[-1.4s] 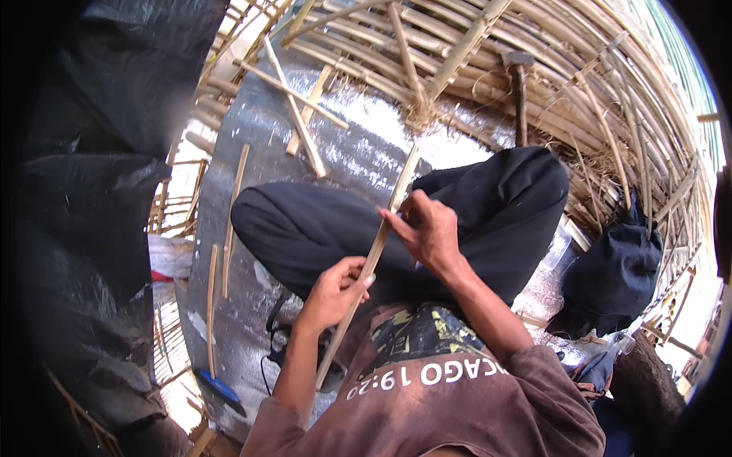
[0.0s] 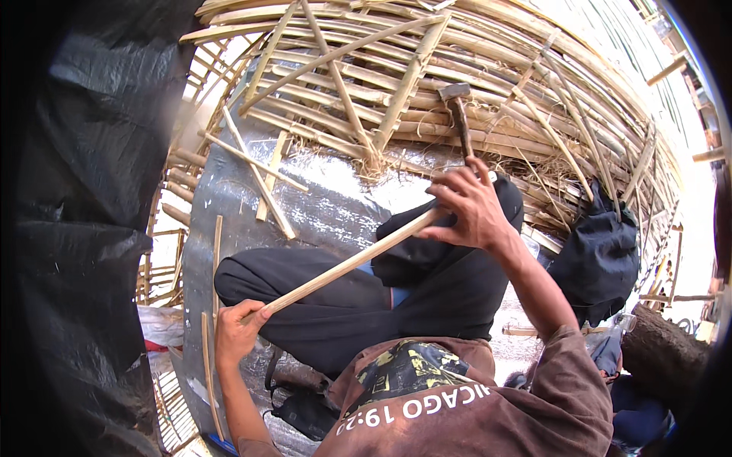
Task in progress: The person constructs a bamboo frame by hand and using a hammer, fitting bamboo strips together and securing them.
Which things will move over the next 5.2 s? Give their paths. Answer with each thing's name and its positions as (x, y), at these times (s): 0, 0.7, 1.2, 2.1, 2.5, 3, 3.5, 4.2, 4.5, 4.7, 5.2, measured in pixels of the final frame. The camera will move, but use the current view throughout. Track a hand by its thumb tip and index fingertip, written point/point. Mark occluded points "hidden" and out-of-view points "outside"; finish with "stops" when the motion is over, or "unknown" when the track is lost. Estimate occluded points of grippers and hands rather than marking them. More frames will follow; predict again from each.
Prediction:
single bamboo strip: (372, 251) (608, 128) (618, 160) stops
partial bamboo frame of crossed strips: (252, 162) (252, 162) (252, 162) (251, 153) (246, 146) (268, 72) (406, 17) (344, 43) (275, 34) (223, 73) (192, 133)
left hand: (271, 309)/(263, 310) (224, 251)/(220, 239) (223, 257)/(223, 254) (286, 186)/(278, 191) (281, 176)/(281, 178) (295, 174)/(284, 164) (350, 205)/(342, 197) unknown
right hand: (424, 226)/(437, 191) (581, 198)/(581, 204) (598, 171)/(619, 175) (481, 180)/(487, 173) (483, 180)/(488, 174) (474, 178)/(479, 166) (390, 2)/(406, 2) (253, 72)/(272, 77) (237, 132)/(257, 130) (227, 168)/(250, 165) (221, 194)/(247, 190)

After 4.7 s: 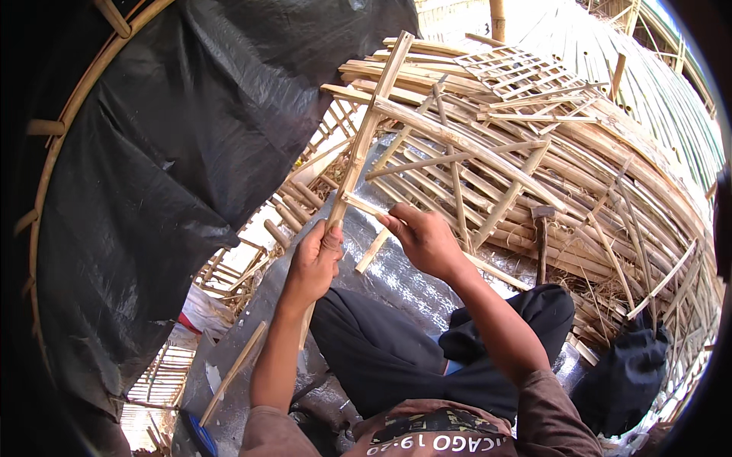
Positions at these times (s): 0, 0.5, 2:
partial bamboo frame of crossed strips: (400, 154) (354, 182) (394, 186)
left hand: (335, 224)/(338, 245) (328, 242)/(327, 253) (372, 234)/(373, 245)
right hand: (382, 220)/(394, 225) (361, 236)/(379, 241) (399, 240)/(415, 249)

